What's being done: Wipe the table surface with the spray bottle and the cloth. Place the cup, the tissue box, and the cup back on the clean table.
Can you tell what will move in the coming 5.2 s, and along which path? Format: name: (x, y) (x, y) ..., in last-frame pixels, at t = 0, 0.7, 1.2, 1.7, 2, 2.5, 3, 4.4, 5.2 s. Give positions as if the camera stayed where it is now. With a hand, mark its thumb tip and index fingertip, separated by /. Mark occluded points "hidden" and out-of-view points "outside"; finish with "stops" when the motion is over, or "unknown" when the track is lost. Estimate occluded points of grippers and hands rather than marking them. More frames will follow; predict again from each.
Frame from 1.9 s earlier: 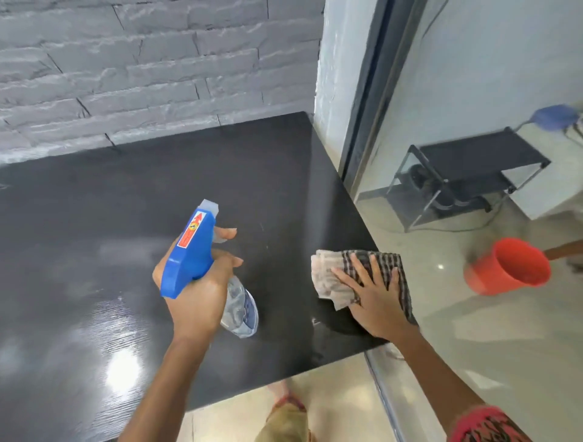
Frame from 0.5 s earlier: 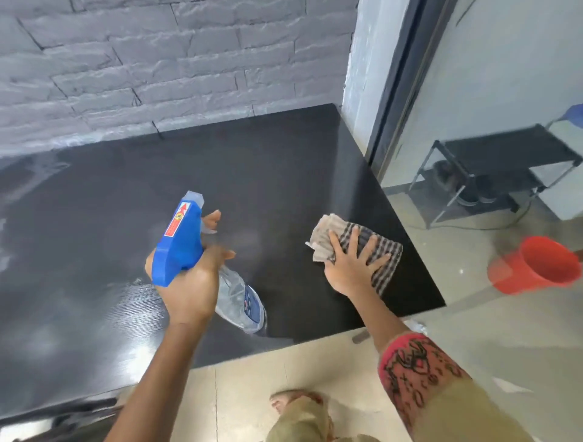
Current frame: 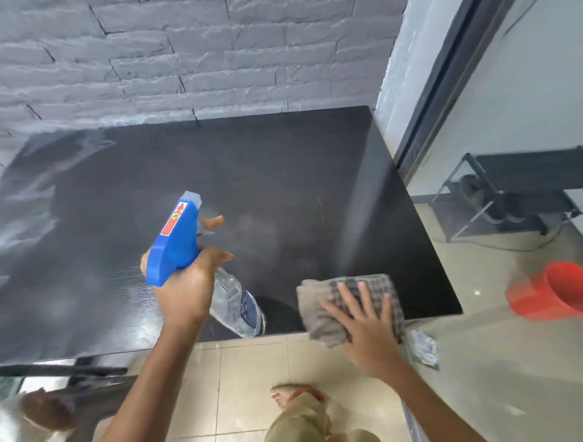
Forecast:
clear spray bottle with blue head: (227, 276) (190, 333) (74, 441) outside outside outside outside outside outside
checkered cloth: (349, 307) (321, 315) (231, 341) (59, 392) outside outside outside outside outside
right hand: (339, 346)/(325, 301) (327, 333)/(295, 300) (209, 372)/(197, 351) (62, 406)/(26, 392) outside outside outside outside outside

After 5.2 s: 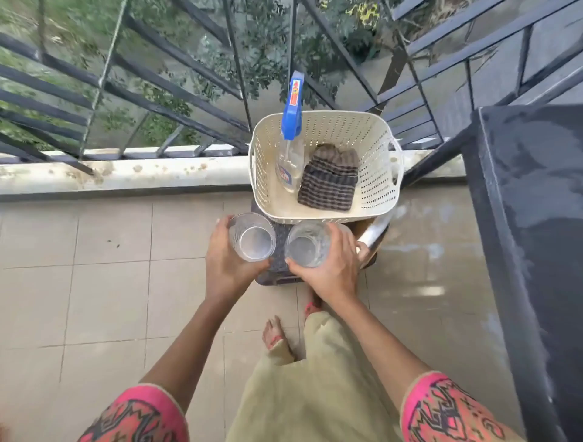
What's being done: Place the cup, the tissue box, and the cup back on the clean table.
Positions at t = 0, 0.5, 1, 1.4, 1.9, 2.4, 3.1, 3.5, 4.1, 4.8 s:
diamond-patterned clear glass: (252, 238) (377, 63) hidden hidden outside outside outside stops
clear glass tumbler: (308, 244) outside hidden hidden outside outside outside stops
left hand: (274, 258)/(240, 218) (473, 175)/outside unknown
right hand: (285, 260)/(325, 223) (521, 167)/outside unknown

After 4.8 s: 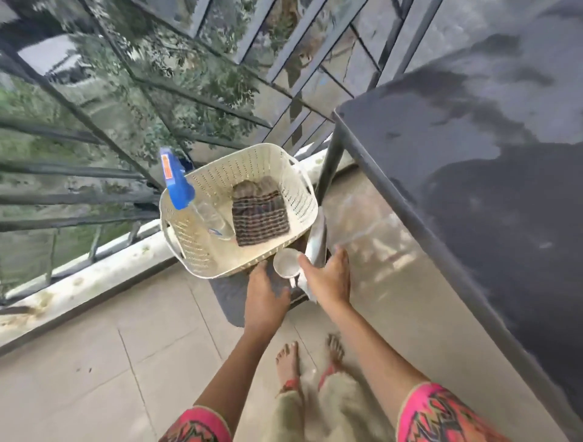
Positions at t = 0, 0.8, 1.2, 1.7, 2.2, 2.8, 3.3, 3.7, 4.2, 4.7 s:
small white cup: (288, 264) (288, 269) (287, 268) (566, 84) hidden outside outside outside outside outside
wooden holder with white tissues: (313, 251) (321, 253) (339, 263) outside hidden outside outside outside stops
left hand: (286, 289)/(268, 259) (297, 276)/(278, 257) (308, 272)/(280, 258) outside/(580, 36) unknown
right hand: (299, 253)/(336, 242) (313, 255)/(327, 255) (327, 265)/(340, 265) outside unknown

